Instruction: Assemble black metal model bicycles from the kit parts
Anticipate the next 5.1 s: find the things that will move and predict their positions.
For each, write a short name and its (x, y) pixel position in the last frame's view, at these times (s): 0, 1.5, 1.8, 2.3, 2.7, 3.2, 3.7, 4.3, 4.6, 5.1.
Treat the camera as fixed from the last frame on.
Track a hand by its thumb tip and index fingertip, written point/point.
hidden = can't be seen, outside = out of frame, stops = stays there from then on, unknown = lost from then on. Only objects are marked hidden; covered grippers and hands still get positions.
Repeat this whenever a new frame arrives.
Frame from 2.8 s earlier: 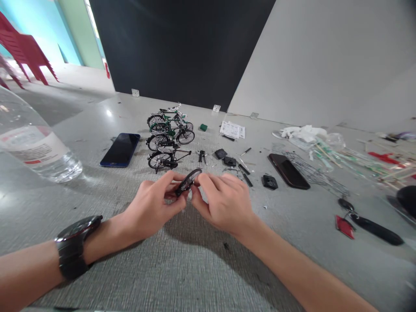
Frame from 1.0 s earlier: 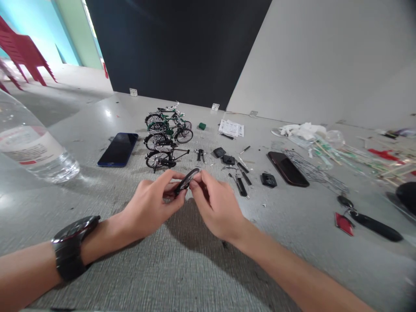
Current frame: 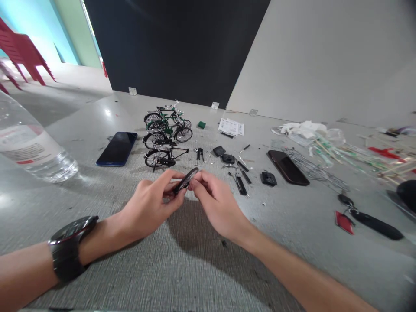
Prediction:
model bicycle front wheel with black fork: (185, 181) (186, 177) (188, 178) (188, 178) (189, 179) (190, 181) (189, 183) (188, 186) (188, 192) (183, 201)
left hand: (183, 190)/(185, 182) (188, 183)/(184, 181) (192, 186)/(186, 184) (191, 184)/(189, 183) (190, 187)/(193, 184) (188, 192)/(190, 186) (191, 197)/(194, 171) (189, 197)/(191, 176) (180, 183)/(188, 180) (184, 186)/(182, 193)
right hand: (192, 179)/(193, 191) (189, 189)/(198, 183) (194, 188)/(197, 185) (201, 177)/(203, 177) (199, 175)/(205, 178) (194, 175)/(199, 179) (195, 178)/(199, 181) (193, 181)/(198, 184) (193, 183)/(197, 186) (186, 192)/(192, 196)

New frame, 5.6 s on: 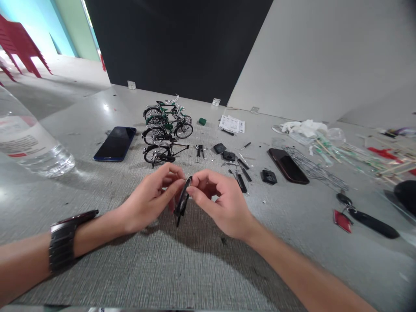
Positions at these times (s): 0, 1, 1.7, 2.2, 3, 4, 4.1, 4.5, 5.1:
model bicycle front wheel with black fork: (183, 197) (186, 191) (190, 185) (195, 187) (196, 200) (193, 194) stops
left hand: (182, 178)/(183, 183) (185, 184)/(184, 187) (184, 183)/(185, 182) (179, 180)/(187, 185) (180, 190)/(189, 196) (188, 193)/(189, 184) (189, 195)/(190, 186) (190, 195)/(188, 189) (189, 195)/(189, 191)
right hand: (188, 189)/(192, 192) (190, 187)/(193, 187) (191, 188)/(197, 182) (203, 180)/(196, 179) (197, 194)/(195, 198) (195, 191)/(191, 194) (195, 192)/(191, 195) stops

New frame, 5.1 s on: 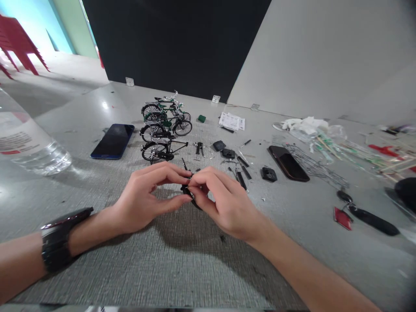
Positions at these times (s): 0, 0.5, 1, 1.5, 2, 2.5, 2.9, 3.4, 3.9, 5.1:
model bicycle front wheel with black fork: (192, 192) (192, 193) (192, 191) (192, 188) (192, 190) (192, 190) (192, 190) (192, 177) (194, 176) (195, 173)
left hand: (187, 192)/(187, 188) (188, 192)/(188, 188) (190, 196)/(188, 188) (190, 194)/(187, 180) (189, 196)/(188, 187) (188, 194)/(188, 187) (188, 196)/(189, 188) (184, 189)/(183, 171) (183, 182)/(178, 169) (183, 181)/(179, 173)
right hand: (192, 189)/(192, 194) (193, 187)/(194, 195) (194, 189)/(193, 195) (193, 187)/(188, 186) (194, 187)/(191, 191) (195, 187)/(193, 193) (193, 188)/(191, 193) (199, 172)/(194, 163) (200, 171)/(198, 164) (203, 167)/(210, 169)

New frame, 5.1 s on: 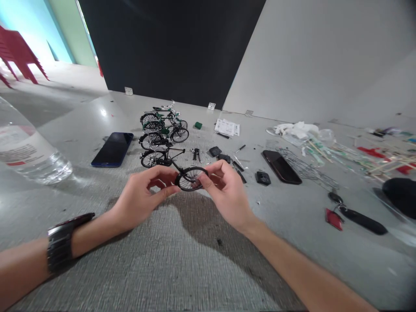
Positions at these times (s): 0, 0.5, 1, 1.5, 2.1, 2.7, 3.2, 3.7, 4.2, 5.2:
model bicycle front wheel with black fork: (192, 179) (191, 176) (188, 175) (210, 172) (212, 170) (213, 168) (213, 169) (213, 169) (212, 173) (209, 172)
black model bicycle frame with rear wheel: (161, 159) (161, 159) (161, 159) (161, 159) (163, 156) (168, 164) (168, 165) (171, 171) (172, 173) (167, 177)
left hand: (180, 187)/(176, 179) (180, 186)/(174, 180) (179, 183)/(171, 174) (166, 162)/(160, 144) (165, 160)/(159, 155) (169, 168)/(165, 162) (169, 169)/(166, 163) (173, 175)/(168, 166) (173, 180)/(170, 173) (173, 186)/(173, 151)
right hand: (199, 174)/(205, 175) (196, 179)/(196, 162) (191, 180)/(197, 177) (198, 173)/(200, 171) (200, 169)/(202, 167) (202, 167)/(206, 164) (202, 167)/(205, 165) (203, 167)/(206, 167) (206, 170)/(207, 171) (200, 173)/(200, 169)

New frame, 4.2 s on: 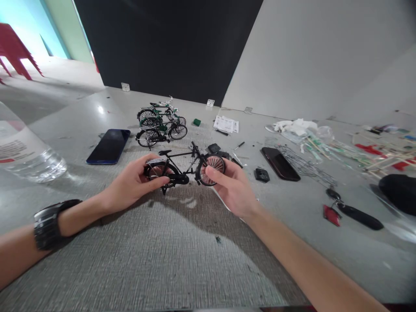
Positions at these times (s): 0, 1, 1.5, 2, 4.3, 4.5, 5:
model bicycle front wheel with black fork: (211, 170) (207, 169) (200, 176) (190, 187) (169, 185) (171, 186) (170, 189)
black model bicycle frame with rear wheel: (170, 170) (165, 174) (157, 179) (157, 187) hidden (153, 189) (154, 191)
left hand: (171, 177)/(167, 169) (171, 183)/(170, 147) (175, 185)/(173, 179) (169, 191)/(170, 192) unknown
right hand: (205, 167)/(205, 168) (198, 170)/(199, 165) (186, 183)/(190, 173) (177, 195)/(181, 186) (170, 175)/(159, 173) (165, 178)/(159, 176) (166, 182)/(162, 179)

